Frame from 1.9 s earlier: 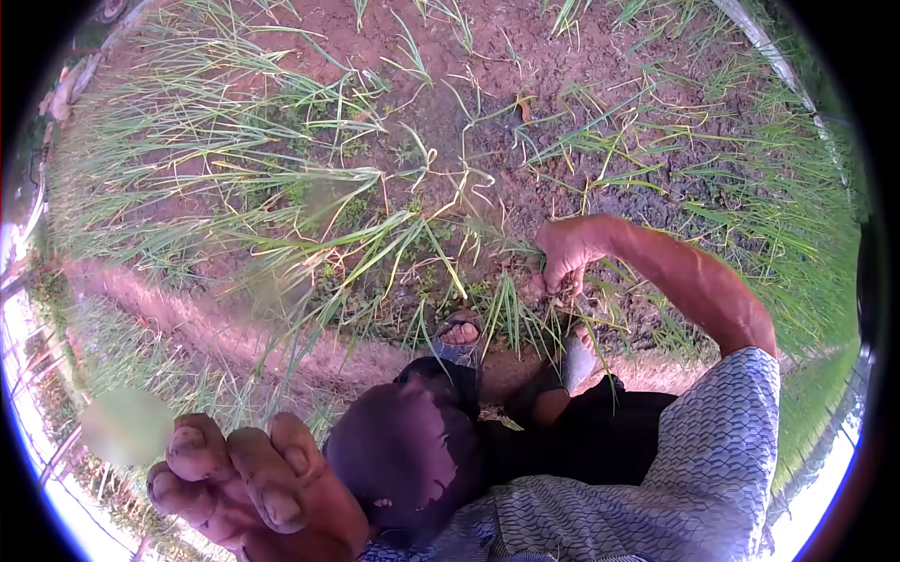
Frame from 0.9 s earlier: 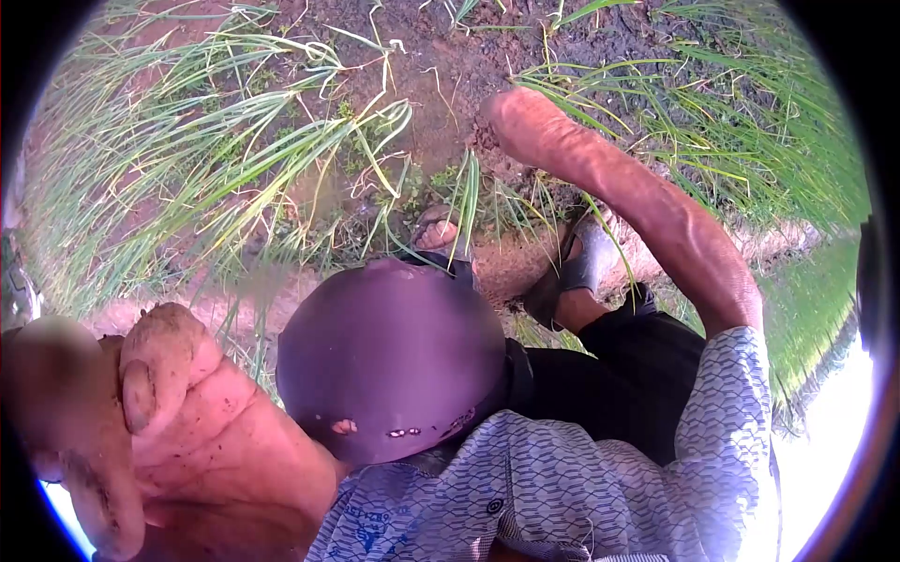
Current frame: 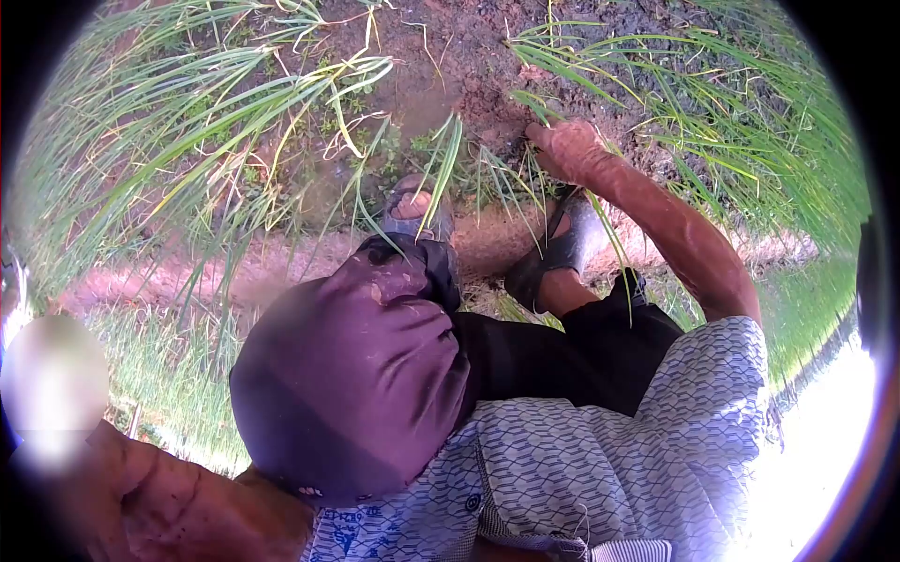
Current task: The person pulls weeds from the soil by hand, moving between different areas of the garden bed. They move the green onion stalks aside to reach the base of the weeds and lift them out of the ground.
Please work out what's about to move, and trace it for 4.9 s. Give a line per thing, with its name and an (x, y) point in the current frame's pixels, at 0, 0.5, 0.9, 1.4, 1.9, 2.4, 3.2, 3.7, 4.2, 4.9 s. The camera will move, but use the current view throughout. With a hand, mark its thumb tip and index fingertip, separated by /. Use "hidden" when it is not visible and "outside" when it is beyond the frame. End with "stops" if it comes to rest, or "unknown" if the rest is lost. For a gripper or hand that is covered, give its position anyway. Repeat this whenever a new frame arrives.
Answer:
bunch of leafy weeds: hidden hidden (471, 180) (464, 167) (451, 162) (442, 170) (391, 92) (402, 160) (396, 181) (389, 181)
right hand: (548, 146)/(542, 136) (518, 143)/(515, 138) (501, 174)/(488, 161) (477, 162)/(475, 147) (460, 169)/(451, 159) (462, 176)/(436, 158) (407, 120)/(401, 103) (435, 156)/(416, 153) (429, 189)/(408, 185) (416, 183)/(398, 185)

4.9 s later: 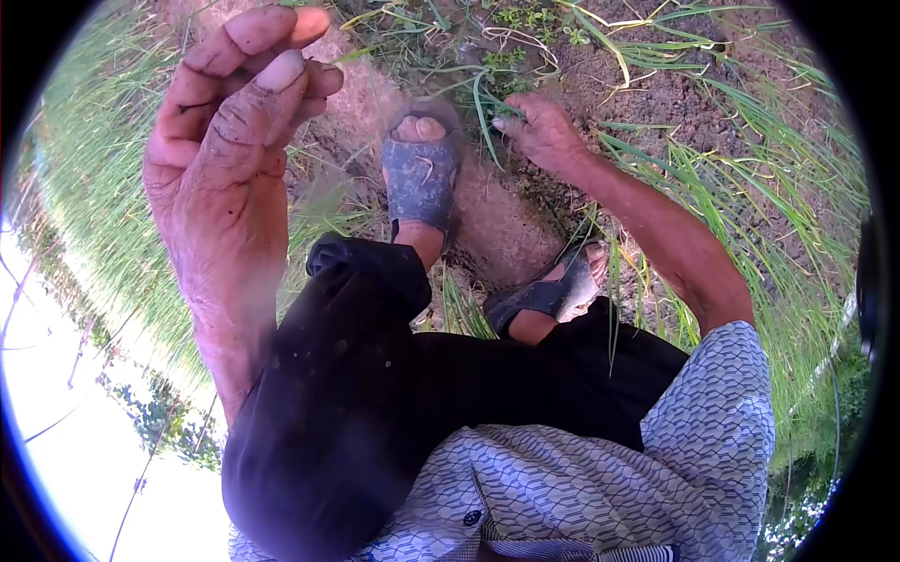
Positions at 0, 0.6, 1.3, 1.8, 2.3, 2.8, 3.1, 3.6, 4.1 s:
bunch of leafy weeds: (502, 104) (498, 93) (552, 68) (553, 66) (553, 59) (572, 56) (499, 82) (493, 92) (461, 87)
left hand: (245, 86)/(264, 23) (273, 73)/(277, 16) (331, 46)/(327, 8) (345, 43)/(342, 5) (347, 48)/(342, 7) (327, 54)/(334, 7) (327, 55)/(336, 9) (321, 57)/(328, 14) (313, 61)/(317, 18)
right hand: (515, 129)/(502, 114) (491, 134)/(487, 126) (561, 84)/(573, 68) (549, 84)/(574, 69) (553, 76)/(574, 72) (553, 80)/(558, 86) (516, 109)/(523, 87) (509, 112)/(503, 84) (483, 113)/(469, 91)

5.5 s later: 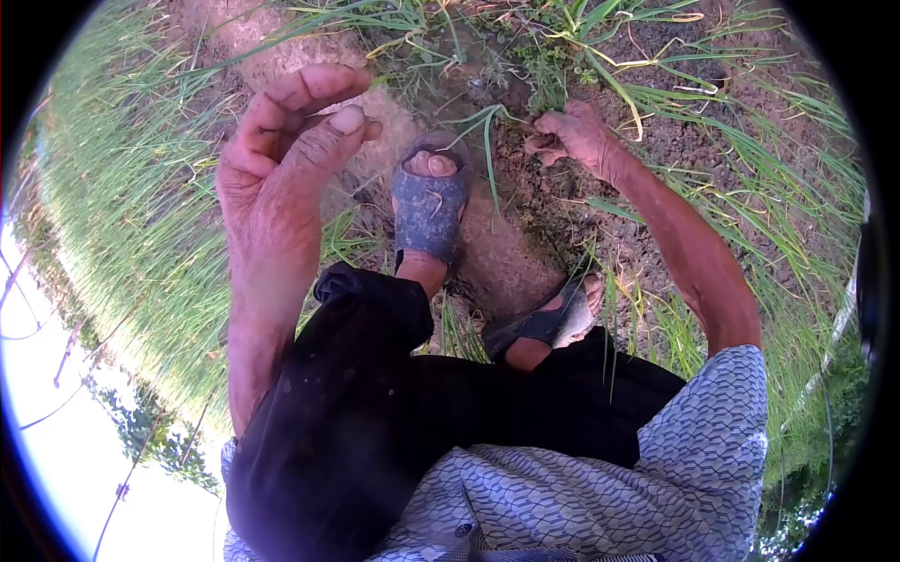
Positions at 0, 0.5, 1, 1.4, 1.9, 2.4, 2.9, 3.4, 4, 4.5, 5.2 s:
bunch of leafy weeds: (546, 87) (432, 104) (415, 111) (473, 156) (534, 109) (505, 57) (549, 49) (534, 56) (535, 65) (532, 55) (526, 30)
left hand: (346, 113)/(343, 72) (314, 132)/(306, 90) (324, 126)/(316, 93) (338, 108)/(333, 77) (393, 88)/(391, 52) (382, 86)/(386, 47) (380, 90)/(382, 54) (392, 88)/(391, 58) (374, 86)/(374, 55) (387, 87)/(386, 58) unknown
right hand: (529, 124)/(526, 123) (458, 135)/(431, 116) (442, 125)/(433, 109) (515, 166)/(499, 147) (559, 128)/(558, 102) (542, 79)/(545, 65) (570, 59)/(578, 56) (558, 81)/(547, 47) (554, 79)/(554, 75) (547, 71)/(537, 40) (523, 52)/(531, 33)

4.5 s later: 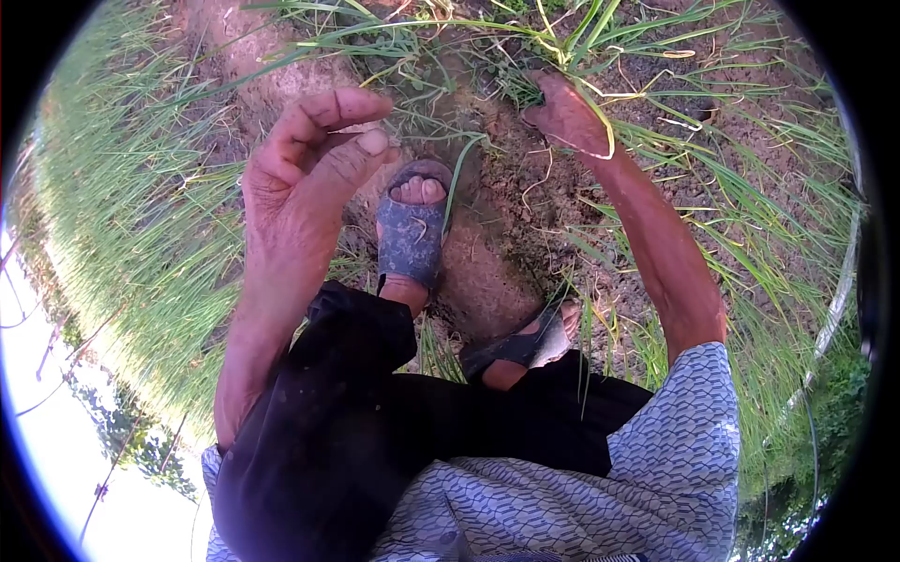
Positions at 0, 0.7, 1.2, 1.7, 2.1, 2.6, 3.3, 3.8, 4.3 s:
bunch of leafy weeds: (520, 89) (517, 61) (510, 63) (464, 59) (447, 68) (463, 55) (391, 80) (364, 89) (374, 98)
right hand: (533, 105)/(526, 73) (512, 84)/(522, 64) (495, 57)/(517, 47) (487, 59)/(487, 45) (471, 85)/(463, 55) (472, 58)/(476, 58) (421, 81)/(405, 69) (401, 83)/(377, 70) (398, 94)/(388, 82)

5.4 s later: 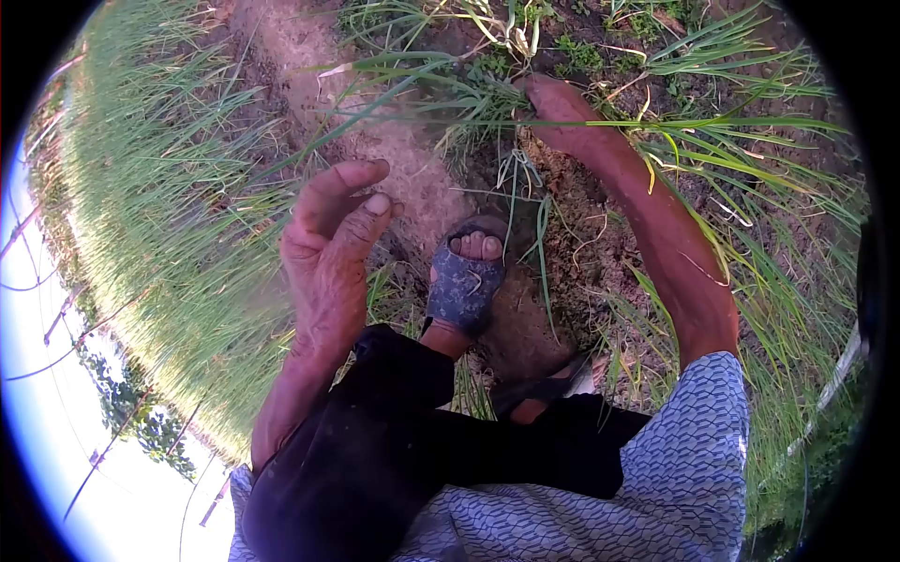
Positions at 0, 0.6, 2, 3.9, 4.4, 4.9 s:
bunch of leafy weeds: (498, 101) (468, 63) (483, 47) hidden hidden hidden
green onion stalks: (517, 176) (508, 159) (479, 171) hidden hidden hidden
left hand: (384, 201)/(371, 163) (494, 107)/(488, 94) (494, 197)/(498, 160) unknown
right hand: (526, 106)/(522, 94) (484, 81)/(490, 64) (492, 79)/(495, 64) unknown

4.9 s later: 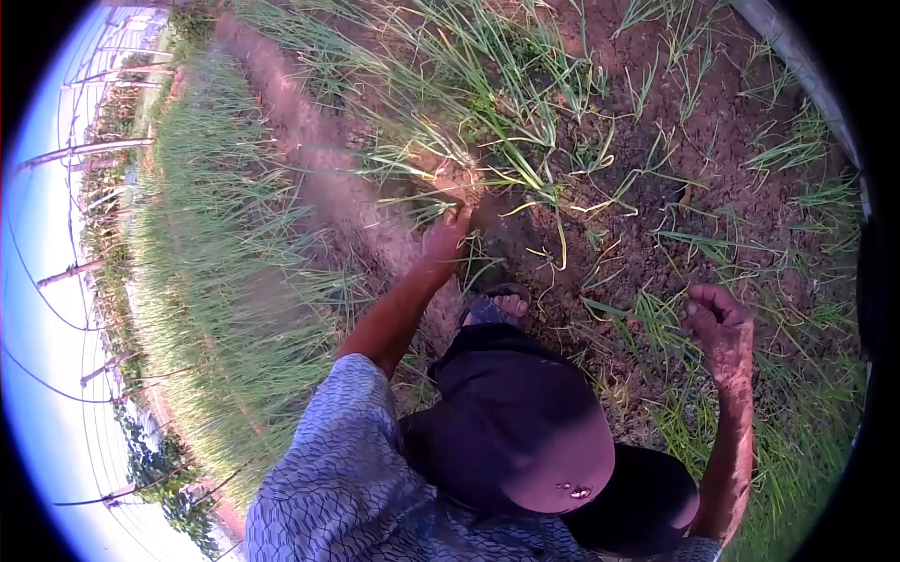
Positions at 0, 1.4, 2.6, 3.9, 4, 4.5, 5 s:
left hand: (470, 227)/(469, 212) (499, 164)/(500, 162) (500, 131)/(493, 131) (530, 163)/(526, 163) (534, 168)/(530, 170) (512, 142)/(519, 154) (538, 164)/(539, 160)
right hand: (693, 304)/(692, 294) (628, 302)/(633, 293) (631, 309)/(636, 299) (631, 316)/(636, 306) (631, 316)/(636, 306) (632, 325)/(636, 312) (633, 325)/(640, 314)

